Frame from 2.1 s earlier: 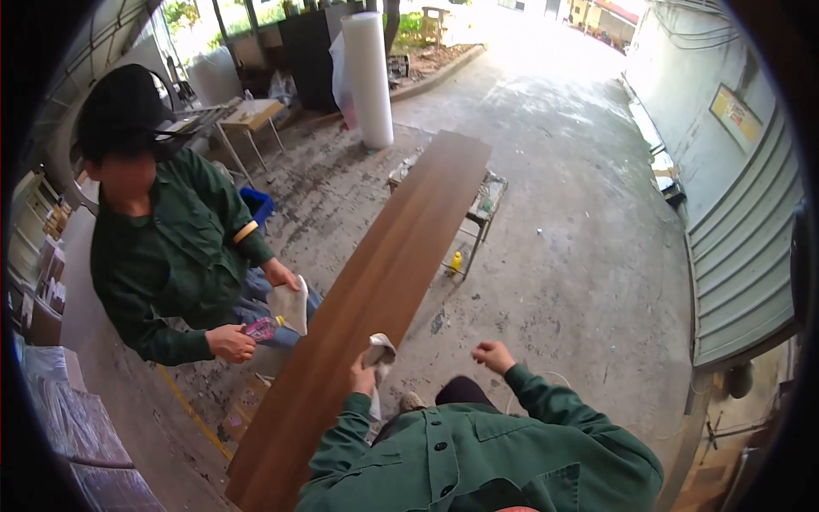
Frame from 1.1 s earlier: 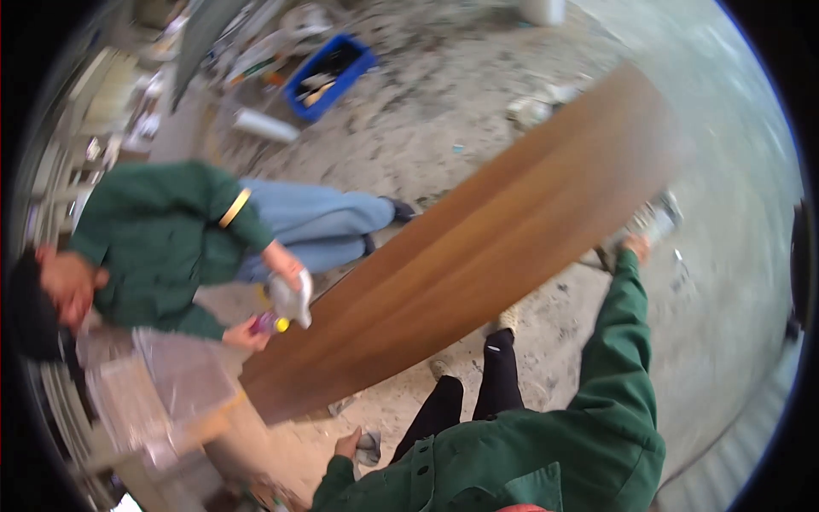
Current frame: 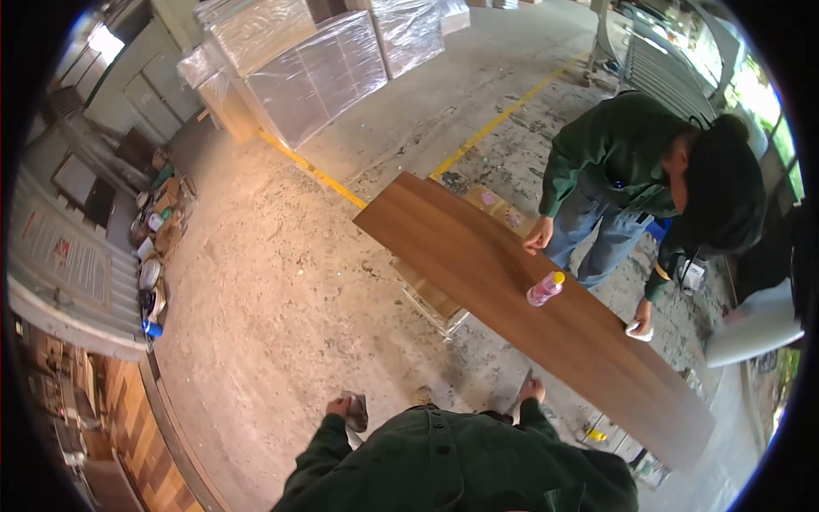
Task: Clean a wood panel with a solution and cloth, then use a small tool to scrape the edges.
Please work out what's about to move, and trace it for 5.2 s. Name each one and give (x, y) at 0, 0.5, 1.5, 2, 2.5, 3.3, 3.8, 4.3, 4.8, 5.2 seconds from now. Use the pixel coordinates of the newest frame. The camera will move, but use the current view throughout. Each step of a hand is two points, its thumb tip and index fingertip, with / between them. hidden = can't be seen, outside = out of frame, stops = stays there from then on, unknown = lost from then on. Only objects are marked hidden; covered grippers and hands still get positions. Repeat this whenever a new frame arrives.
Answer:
grey-white cloth rag: (356, 411) (324, 366) (358, 214) (356, 208) stops
small metal scraper blade: (527, 376) (504, 278) (501, 245) (501, 236) (498, 236) (483, 224) (477, 222) (478, 222) (467, 214) (453, 205)
left hand: (351, 396)/(347, 400) (326, 366)/(321, 364) (375, 211)/(376, 204) (379, 211)/(374, 213) (377, 212)/(367, 215) stops
right hand: (527, 379)/(529, 380) (502, 278)/(508, 273) (500, 249)/(505, 247) (498, 240)/(503, 238) (497, 239)/(501, 237) (481, 228)/(485, 225) (477, 225)/(481, 222) (474, 227)/(478, 222) (462, 219)/(466, 214) (444, 209)/(451, 203)

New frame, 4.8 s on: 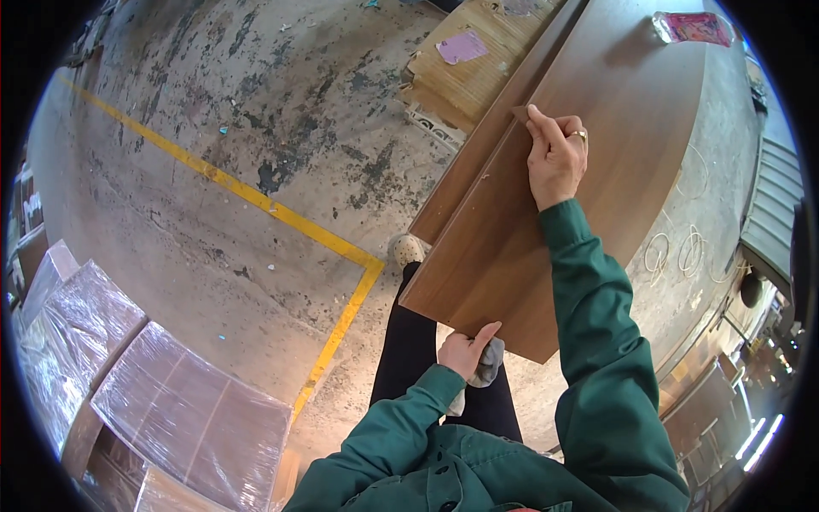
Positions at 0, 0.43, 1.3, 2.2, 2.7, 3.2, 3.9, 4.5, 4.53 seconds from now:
grey-white cloth rag: (486, 365) (490, 361) (420, 384) (384, 377) (356, 363) (412, 290) (455, 129) (295, 335) (297, 319)
small metal scraper blade: (521, 114) (494, 153) (404, 286) (396, 301) hidden hidden (558, 197) stops
left hand: (493, 328)/(481, 338) (496, 325)/(485, 335) (421, 360)/(414, 351) (366, 354)/(371, 350) (330, 341)/(339, 334) (411, 311)/(396, 277) (535, 96)/(533, 71) (308, 316)/(301, 303) (312, 291)/(304, 276)
right hand: (535, 129)/(528, 115) (506, 178)/(496, 159) (437, 291)/(413, 279) (429, 309)/(406, 296) (410, 335)/(386, 323) (594, 225)/(594, 195) (562, 204)/(567, 172) stops

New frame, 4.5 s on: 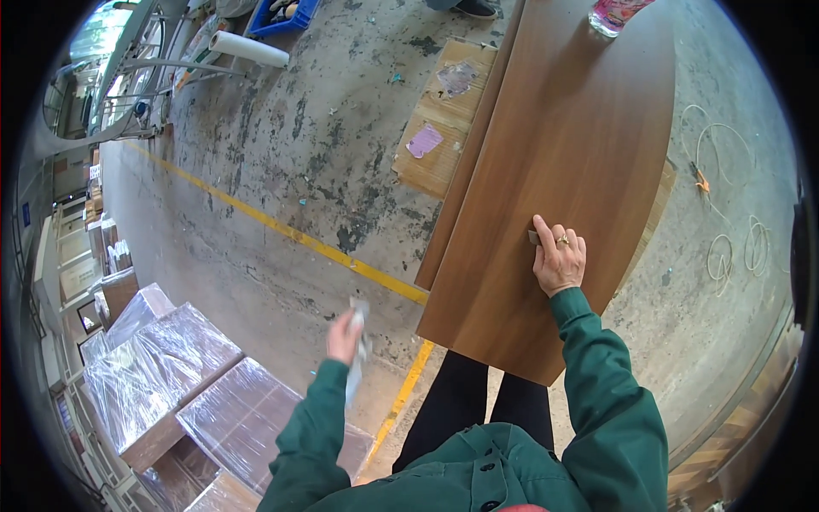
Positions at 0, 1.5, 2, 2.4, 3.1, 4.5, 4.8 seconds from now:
grey-white cloth rag: (358, 346) (404, 314) (443, 216) (467, 191) (497, 97) (423, 301) (441, 250)
left hand: (369, 326)/(365, 316) (455, 290)/(451, 275) (491, 156)/(487, 151) (472, 205)/(463, 197) (500, 105)/(493, 108) (429, 310)/(425, 307) (448, 261)/(443, 258)

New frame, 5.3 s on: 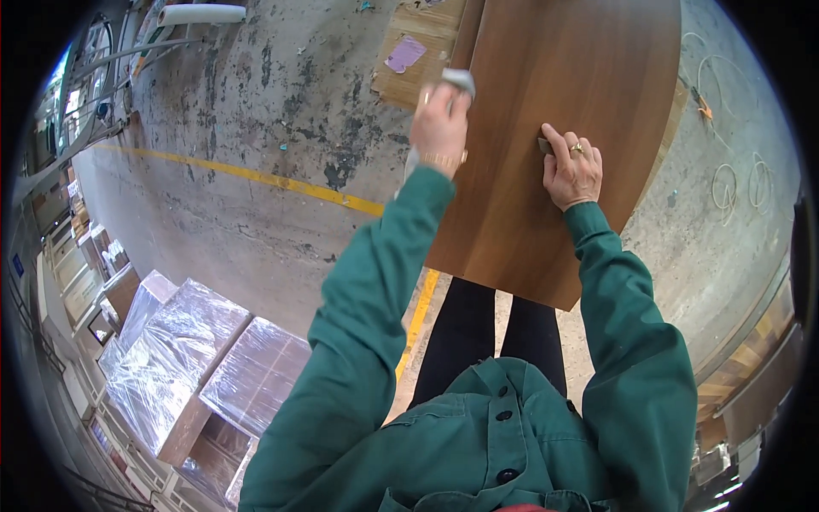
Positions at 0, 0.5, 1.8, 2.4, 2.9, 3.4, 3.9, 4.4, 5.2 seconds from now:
grey-white cloth rag: (457, 83) (438, 155) (427, 194) (439, 150) (438, 153) (433, 175) (422, 225) (415, 244) (414, 246)
left hand: (466, 99)/(457, 100) (448, 167)/(443, 166) (437, 204)/(432, 204) (445, 170)/(440, 168) (442, 176)/(438, 177) (437, 202)/(433, 203) (431, 236)/(427, 235) (425, 249)/(422, 249) (423, 256)/(419, 257)

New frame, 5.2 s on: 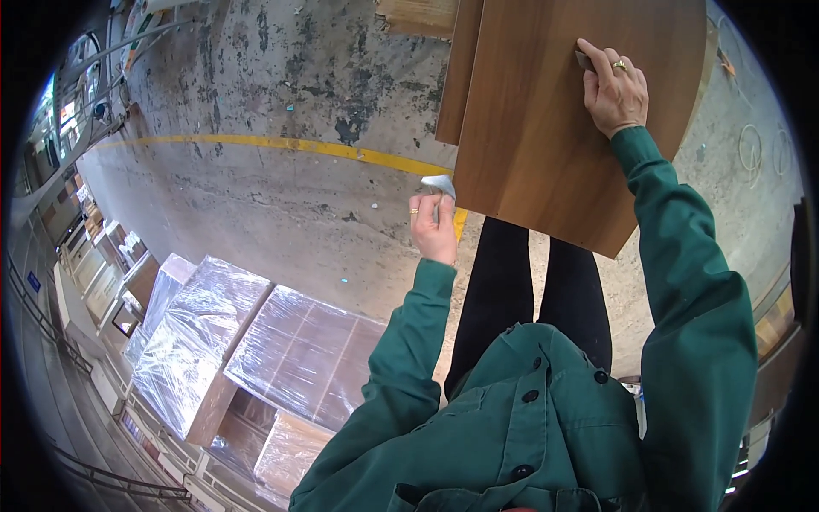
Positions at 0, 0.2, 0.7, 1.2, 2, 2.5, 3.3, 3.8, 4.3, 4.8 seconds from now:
grey-white cloth rag: (438, 186) (442, 183) (447, 182) (452, 175) (460, 249) (453, 214) (488, 240) (498, 218) (472, 242) (488, 219)
small metal scraper blade: (582, 59) (586, 57) (596, 58) (605, 63) (608, 66) (604, 67) (606, 66) (607, 63) stops
left hand: (449, 197)/(445, 198) (451, 195)/(447, 198) (457, 194)/(453, 198) (462, 185)/(455, 188) (453, 250)/(450, 249) (455, 210)/(445, 199) (446, 217)/(451, 206) (452, 195)/(459, 191) (457, 216)/(449, 205) (461, 189)/(465, 186)
right hand: (593, 68)/(582, 40) (598, 67)/(585, 39) (602, 67)/(593, 38) (610, 73)/(599, 41) (611, 73)/(600, 42) (609, 75)/(597, 44) (610, 72)/(599, 43) stops

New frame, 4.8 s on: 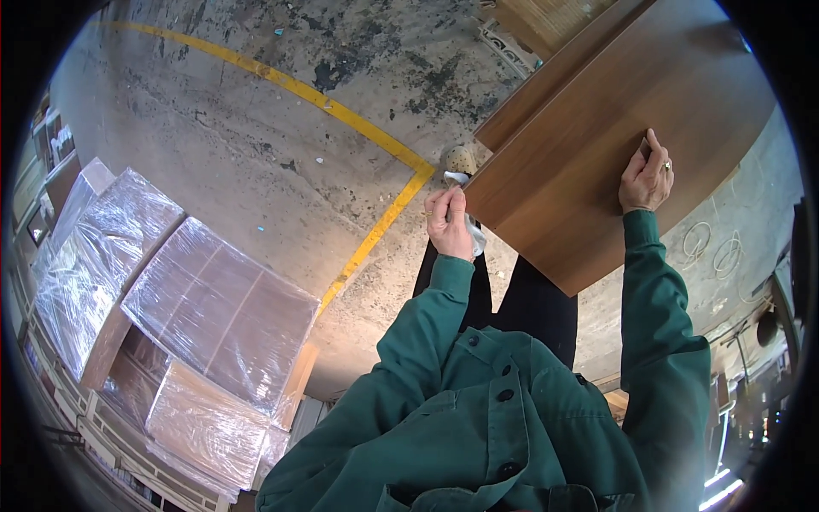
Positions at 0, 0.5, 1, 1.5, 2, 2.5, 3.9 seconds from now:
grey-white cloth rag: (471, 228) (443, 254) (452, 268) (449, 278) (469, 285) (481, 283) (500, 270)
small metal scraper blade: (645, 147) (646, 146) (597, 155) (539, 168) (479, 184) (452, 157) (482, 186)
left hand: (455, 189)/(458, 187) (426, 223)/(436, 220) (384, 244)/(448, 228) (383, 250)/(449, 238) (538, 247)/(523, 239) (543, 240)/(533, 234) (492, 251)/(498, 253)
right hand: (642, 152)/(649, 128) (646, 147)/(650, 128) (579, 187)/(577, 171) (498, 200)/(497, 195) (484, 186)/(486, 175) (433, 180)/(454, 158) (494, 194)/(484, 184)

